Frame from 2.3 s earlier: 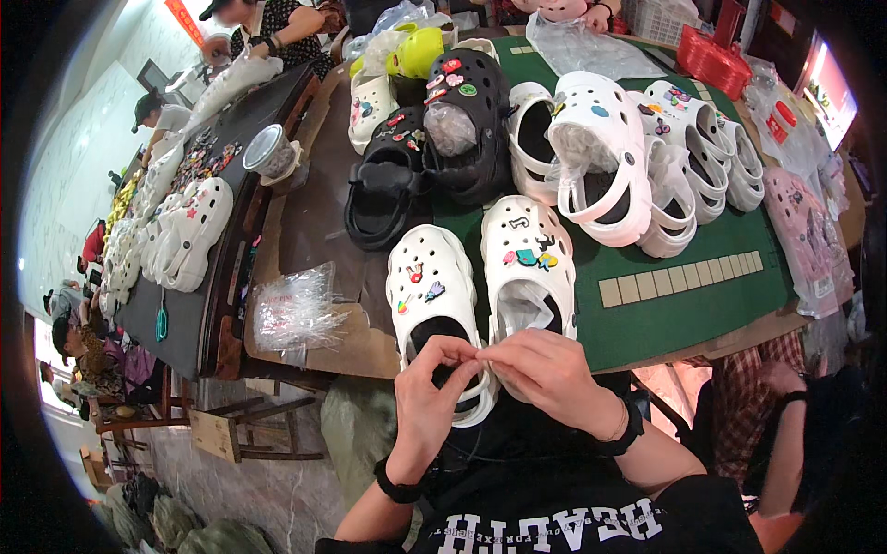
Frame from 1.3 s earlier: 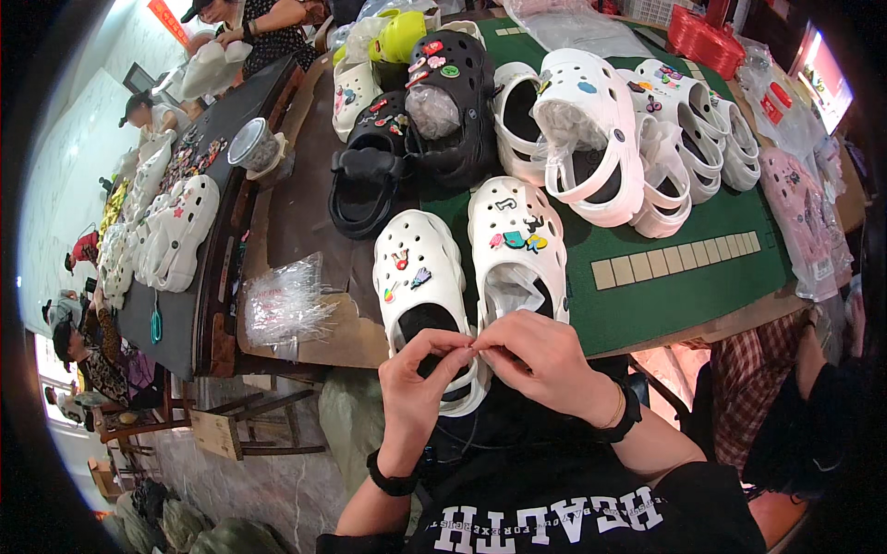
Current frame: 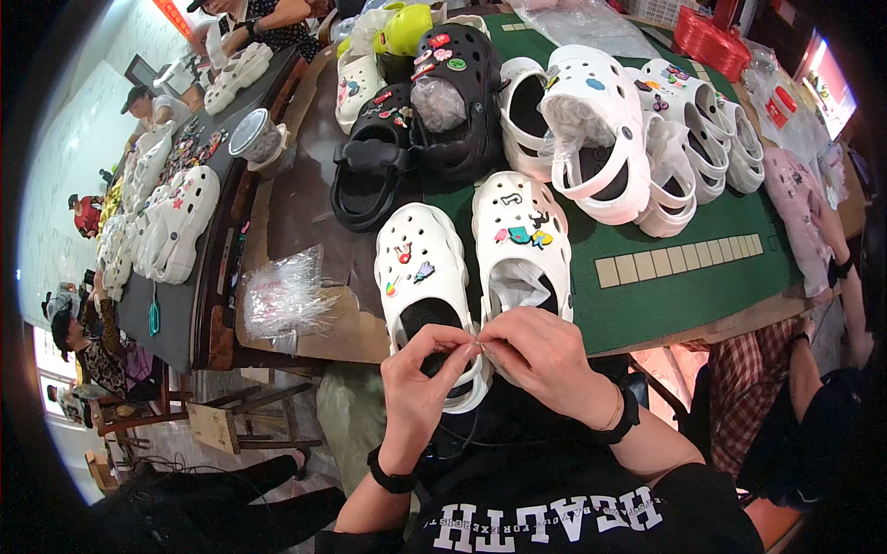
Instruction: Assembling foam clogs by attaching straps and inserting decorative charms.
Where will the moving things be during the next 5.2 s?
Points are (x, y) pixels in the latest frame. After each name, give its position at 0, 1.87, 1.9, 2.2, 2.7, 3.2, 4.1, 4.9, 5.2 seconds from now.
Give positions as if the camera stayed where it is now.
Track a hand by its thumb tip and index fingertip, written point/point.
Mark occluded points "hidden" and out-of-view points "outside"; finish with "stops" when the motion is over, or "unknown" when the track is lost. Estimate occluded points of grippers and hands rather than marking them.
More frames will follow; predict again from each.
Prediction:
white clog with red hand and shuttlecock charms: (424, 283) (422, 282) (422, 282) (427, 281) (435, 279) (451, 308) (724, 330) (813, 237) (813, 237)
white clog with teal and yellow charms: (523, 251) (524, 250) (524, 250) (528, 250) (547, 253) (560, 274) (772, 285) (833, 245) (833, 245)
left hand: (468, 347)/(467, 340) (460, 343)/(461, 335) (460, 344)/(460, 336) (465, 346)/(460, 339) (460, 350)/(455, 343) (377, 332)/(386, 328) (371, 334)/(385, 338) (303, 311)/(287, 285) (327, 306)/(300, 275)
right hand: (491, 345)/(490, 334) (485, 347)/(488, 336) (485, 348)/(488, 337) (488, 346)/(493, 335) (485, 356)/(481, 338) (476, 380)/(480, 363) (761, 367)/(769, 363) (636, 357)/(630, 341) (483, 349)/(454, 334)

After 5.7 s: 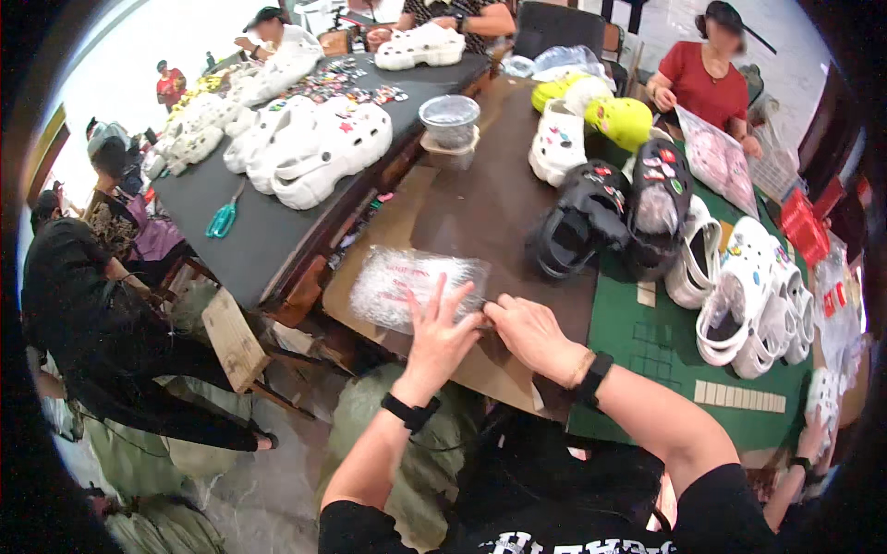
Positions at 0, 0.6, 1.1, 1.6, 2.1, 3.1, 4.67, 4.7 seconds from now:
black clog with guitar and flower charms: (579, 219) (579, 219) (579, 219) (579, 219) (606, 195) (631, 328) (602, 348) (601, 349)
black clog with green round charm: (657, 205) (657, 205) (657, 205) (657, 205) (657, 205) (709, 343) (667, 376) (666, 377)
thin clear plastic loop pin: (481, 313) (490, 313) (603, 346) (660, 395) (662, 392) (674, 423) hidden hidden
left hand: (474, 336)/(479, 320) (459, 320)/(460, 317) (467, 323)/(466, 308) (580, 262)/(614, 233) (589, 258)/(627, 228) (612, 418)/(636, 389) (615, 430)/(609, 406) (619, 433)/(611, 409)
right hand: (502, 327)/(497, 318) (514, 311)/(517, 306) (632, 341)/(633, 345) (669, 398)/(670, 399) (668, 397)/(670, 396) (684, 426)/(687, 426) (683, 420)/(684, 412) (680, 423)/(681, 414)

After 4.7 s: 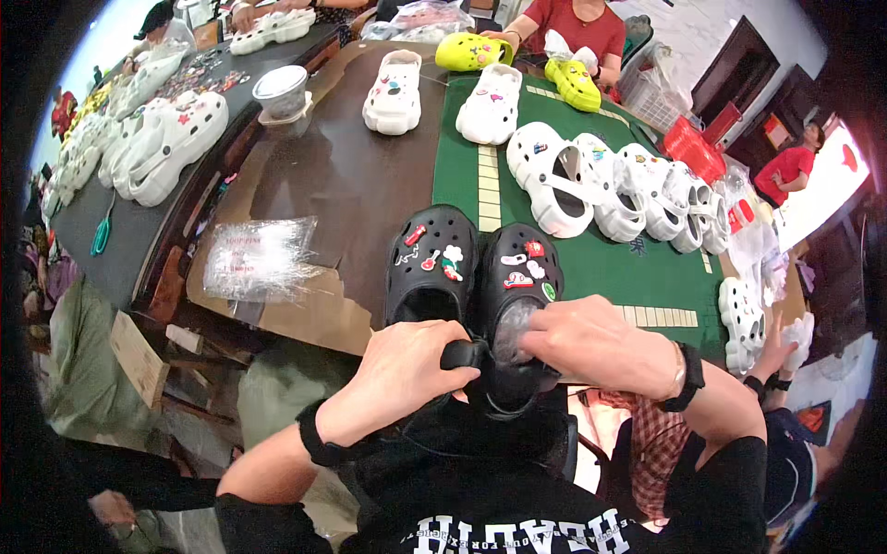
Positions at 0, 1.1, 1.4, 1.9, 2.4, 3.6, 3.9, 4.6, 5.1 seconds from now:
black clog with guitar and flower charms: (431, 284) (429, 290) (422, 289) (417, 287) (420, 284) (418, 285) (420, 286) (420, 291) (413, 286)
left hand: (473, 371)/(459, 346) (469, 391)/(468, 368) (466, 385)/(466, 361) (447, 378)/(454, 365) (444, 374)/(449, 361) (442, 374)/(441, 356) (440, 369)/(439, 352) (434, 339)/(431, 342) (434, 349)/(432, 357)
right hand: (548, 352)/(546, 342) (497, 376)/(499, 370) (500, 373)/(504, 367) (476, 358)/(474, 344) (471, 354)/(472, 348) (455, 370)/(458, 348) (456, 369)/(461, 347) (461, 356)/(466, 343) (457, 363)/(459, 340)

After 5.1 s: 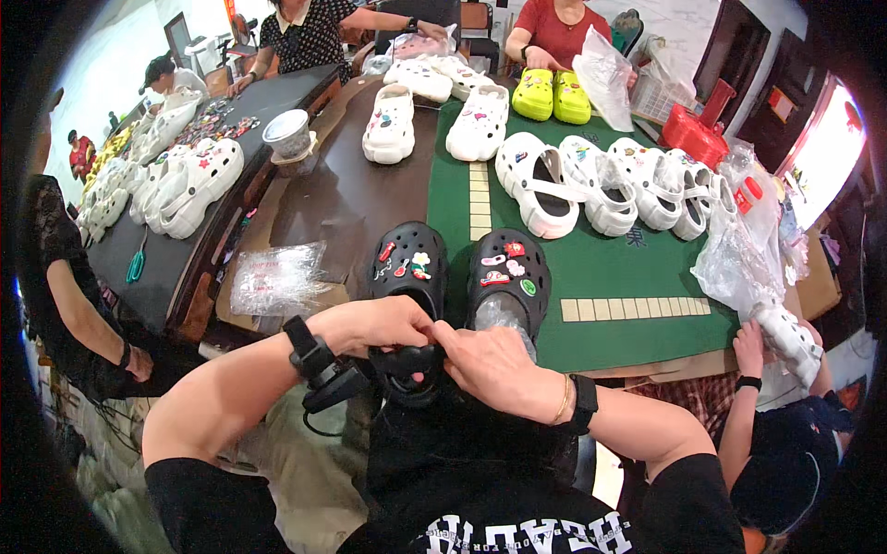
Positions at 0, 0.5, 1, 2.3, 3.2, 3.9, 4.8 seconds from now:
left hand: (427, 349)/(428, 357) (432, 333)/(434, 333) (445, 344)/(446, 342) (455, 353)/(451, 347) unknown
right hand: (448, 360)/(447, 338) (476, 346)/(467, 341) (484, 346)/(473, 343) (475, 352)/(475, 341) stops

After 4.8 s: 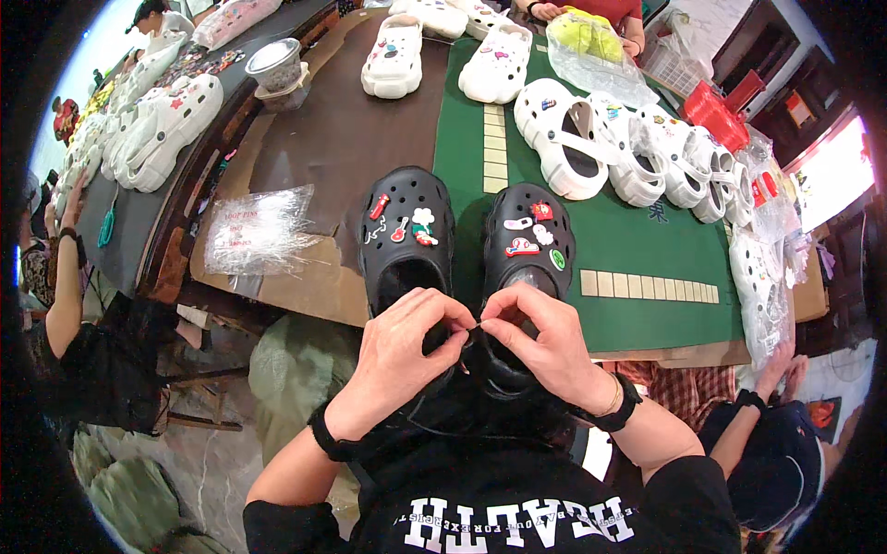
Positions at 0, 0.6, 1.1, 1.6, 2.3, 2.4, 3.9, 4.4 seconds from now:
black clog with guitar and flower charms: (407, 253) (413, 245) (420, 248) (577, 332) (746, 252) stops
black clog with green round charm: (527, 267) (560, 255) (558, 285) (698, 280) (785, 268) stops
white clog with pink bow charm: (394, 57) (394, 57) (394, 57) (394, 57) (399, 52) (399, 53) (401, 161) (414, 235)
white clog with pink and blue charms: (496, 65) (496, 65) (496, 65) (496, 65) (496, 65) (496, 65) (499, 220) (499, 280)
thin clear plastic loop pin: (477, 324) (458, 324) hidden hidden hidden hidden hidden hidden
left hand: (461, 330)/(461, 321) (447, 325)/(444, 318) (397, 308)/(401, 293) (394, 305)/(396, 276) (401, 75)/(397, 63) (402, 70)/(396, 57) (375, 193)/(400, 195) (396, 316)/(394, 302)
right hand: (486, 326)/(491, 313) (469, 328)/(480, 317) (441, 355)/(436, 317) (653, 329)/(652, 317) (600, 336)/(601, 315) (580, 341)/(581, 317) (586, 299)/(598, 241) (527, 310)/(546, 255)

